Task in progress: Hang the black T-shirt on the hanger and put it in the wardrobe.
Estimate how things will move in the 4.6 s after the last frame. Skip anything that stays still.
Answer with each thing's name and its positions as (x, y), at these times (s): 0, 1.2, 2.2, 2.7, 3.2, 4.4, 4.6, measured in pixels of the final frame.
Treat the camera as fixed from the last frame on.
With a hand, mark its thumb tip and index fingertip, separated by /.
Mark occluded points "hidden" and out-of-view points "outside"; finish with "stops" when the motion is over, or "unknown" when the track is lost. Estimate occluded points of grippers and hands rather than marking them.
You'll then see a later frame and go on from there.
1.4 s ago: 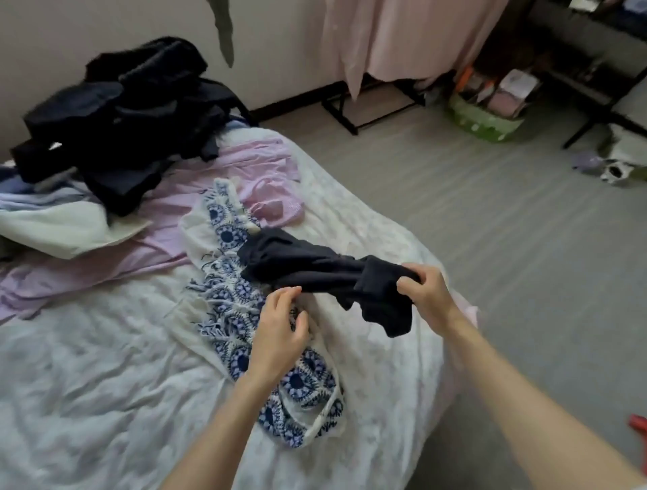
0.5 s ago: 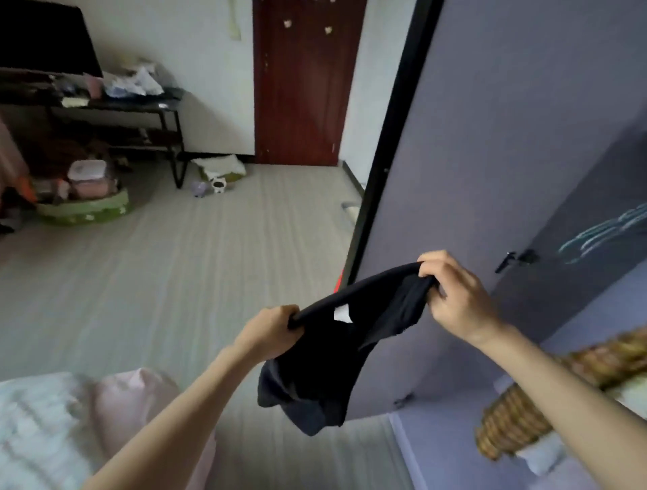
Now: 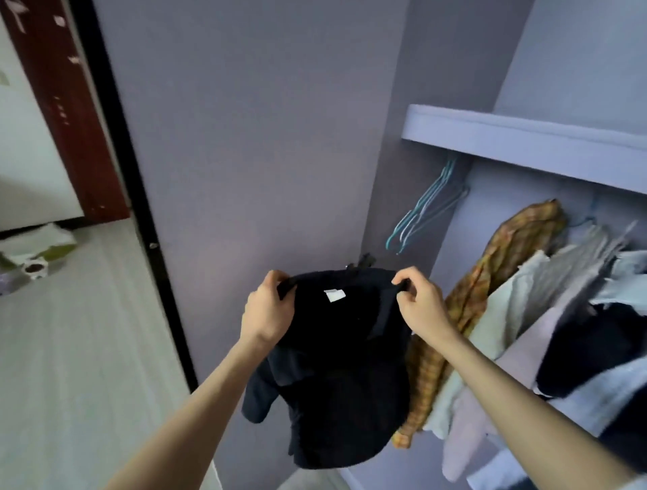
black T-shirt: (339, 369) (362, 303) (367, 406) (448, 436) (382, 448) (390, 395) (364, 405)
light blue wire hanger: (425, 210) (445, 197) (439, 306) (530, 368) (487, 335) (459, 335) (462, 307)
left hand: (291, 284)/(287, 278) (359, 245)/(360, 236) (398, 348)/(412, 337) (450, 351)/(459, 368) (420, 368)/(425, 359) (331, 321)/(338, 325) (367, 312)/(381, 319)
right hand: (404, 294)/(393, 286) (415, 231)/(414, 229) (463, 437)/(450, 440) (504, 422)/(500, 389) (521, 341)/(525, 353) (505, 300)/(490, 317) (472, 316)/(484, 325)

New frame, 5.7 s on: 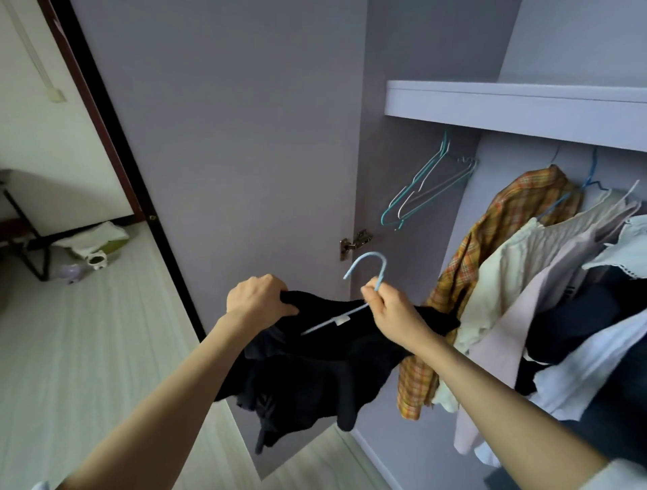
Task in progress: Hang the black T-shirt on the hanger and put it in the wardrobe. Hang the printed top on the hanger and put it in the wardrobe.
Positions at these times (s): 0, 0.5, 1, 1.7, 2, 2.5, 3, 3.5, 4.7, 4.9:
black T-shirt: (318, 364) (349, 377) (354, 353) (350, 366) (405, 344) (418, 316) (393, 293) (432, 244) (456, 233) (456, 233)
light blue wire hanger: (356, 311) (377, 293) (380, 285) (369, 267) (401, 247) (451, 231) (422, 199) (499, 156) (500, 172) (500, 172)
left hand: (297, 303)/(286, 293) (308, 290)/(301, 271) (306, 286)/(314, 280) (323, 266)/(328, 271) (369, 243)/(368, 240) (374, 209)/(380, 192) (393, 190)/(402, 161) (435, 161)/(445, 112) (323, 257)/(329, 246) (238, 345)/(243, 328)
right hand: (367, 285)/(369, 299) (383, 269)/(381, 282) (385, 259)/(387, 270) (457, 318)/(455, 308) (481, 319)/(474, 295) (502, 318)/(499, 285) (426, 253)/(432, 227) (458, 209)/(477, 189) (356, 287)/(354, 283) (290, 360)/(286, 355)

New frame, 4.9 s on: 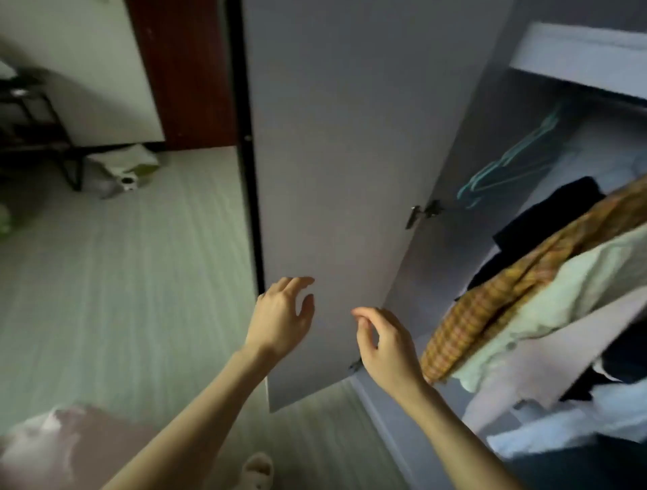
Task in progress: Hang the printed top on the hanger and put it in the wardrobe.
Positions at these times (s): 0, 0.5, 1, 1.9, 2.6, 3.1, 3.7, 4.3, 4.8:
blue and white printed top: hidden hidden hidden outside (509, 429) (487, 286) (427, 185) (446, 201) (453, 288)
white wire hanger: (510, 160) (510, 160) (510, 160) (510, 160) (510, 160) (510, 160) (510, 160) (546, 150) (522, 225)
left hand: (307, 295)/(311, 278) outside outside outside (413, 295)/(399, 297) (441, 203)/(436, 203) (415, 182)/(430, 174) (433, 167)/(440, 166) (450, 247)/(453, 256)
right hand: (361, 321)/(353, 315) outside outside (58, 489)/outside (494, 299)/(480, 301) (518, 257)/(490, 260) (473, 189)/(470, 178) (506, 182)/(500, 176) (498, 300)/(489, 298)

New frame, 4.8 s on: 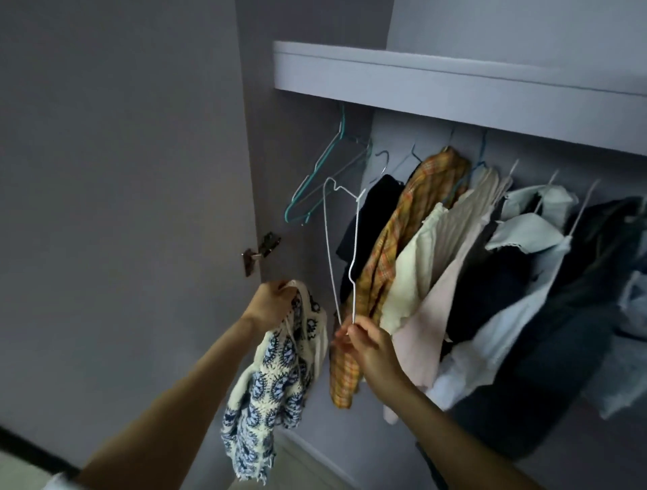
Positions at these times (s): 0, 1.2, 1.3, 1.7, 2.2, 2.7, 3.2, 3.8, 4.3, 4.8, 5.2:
blue and white printed top: (275, 379) (327, 403) (314, 409) (263, 407) (289, 370) (295, 344) (306, 329) (308, 348) (285, 359) (237, 364) (229, 358)
white wire hanger: (346, 237) (372, 279) (366, 278) (305, 354) (315, 330) (341, 282) (335, 275) (322, 278) (290, 291) (224, 271) (235, 261)
left hand: (289, 286)/(295, 296) (344, 318)/(347, 328) (339, 334)/(343, 337) (278, 311)/(293, 296) (260, 329)/(263, 318) (206, 280)/(211, 272) (217, 260)/(223, 258) (284, 279)/(283, 269) (236, 291)/(237, 276) (158, 291)/(161, 277) (171, 286)/(171, 273)
right hand: (348, 326)/(339, 331) (405, 265)/(391, 274) (407, 264)/(392, 277) (316, 308)/(318, 331) (316, 262)/(336, 284) (347, 243)/(361, 267) (346, 241)/(347, 254) (328, 249)/(326, 270) (359, 289)/(353, 275) (323, 289)/(326, 283) (303, 317)/(309, 326)

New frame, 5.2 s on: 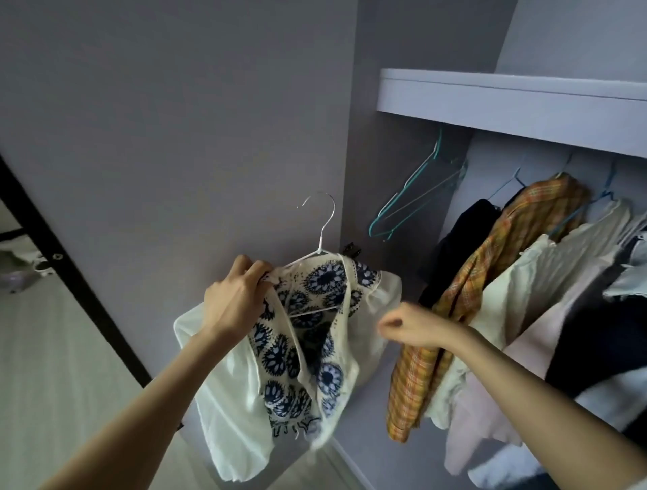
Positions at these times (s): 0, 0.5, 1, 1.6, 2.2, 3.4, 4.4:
blue and white printed top: (303, 349) (333, 345) (357, 349) (355, 345) (389, 350) (361, 321) (391, 273)
white wire hanger: (319, 263) (355, 280) (387, 270) (374, 259) (413, 268) (408, 226) (444, 177)
left hand: (267, 274)/(268, 264) (296, 274)/(300, 272) (316, 282)/(321, 273) (321, 256)/(325, 257) (361, 256)/(362, 259) (360, 229)/(369, 206) (384, 175)/(396, 134)
right hand: (374, 327)/(379, 337) (413, 297)/(420, 304) (453, 296)/(451, 296) (488, 307)/(486, 308) (500, 337)/(496, 336) (419, 283)/(425, 274) (425, 239)/(443, 213)

